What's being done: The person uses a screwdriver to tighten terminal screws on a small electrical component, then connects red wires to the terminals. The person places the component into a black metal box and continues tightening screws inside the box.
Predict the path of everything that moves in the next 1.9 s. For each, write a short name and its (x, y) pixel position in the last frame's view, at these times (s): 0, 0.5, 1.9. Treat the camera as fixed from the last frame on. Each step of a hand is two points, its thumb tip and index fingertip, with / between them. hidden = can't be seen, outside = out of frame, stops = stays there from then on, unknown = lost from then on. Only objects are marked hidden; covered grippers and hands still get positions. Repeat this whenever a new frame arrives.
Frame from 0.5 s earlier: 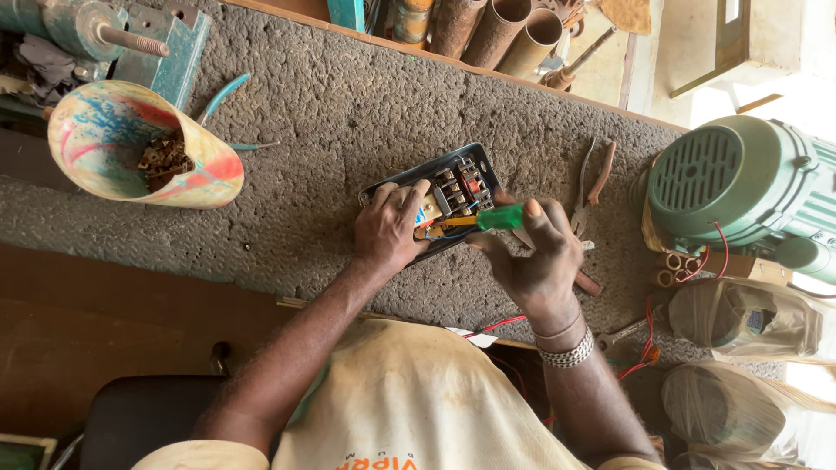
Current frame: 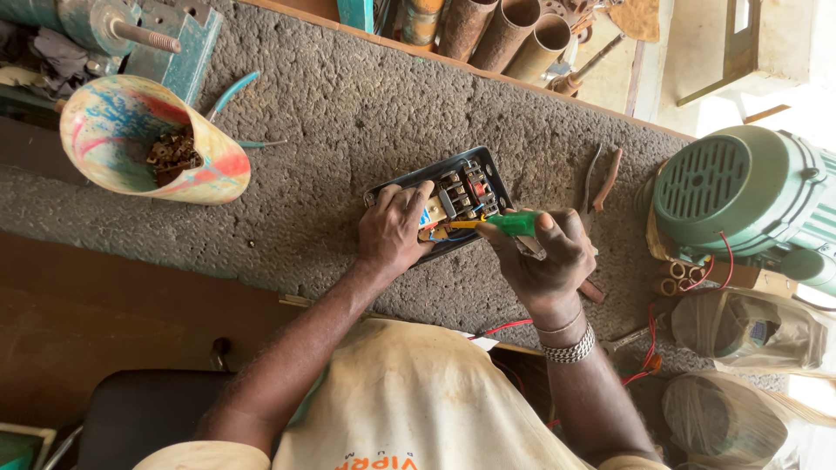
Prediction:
left hand: (433, 242)/(425, 181) (439, 240)/(424, 177) (426, 265)/(419, 248)
right hand: (486, 226)/(538, 205) (489, 229)/(541, 213) (509, 226)/(560, 187)

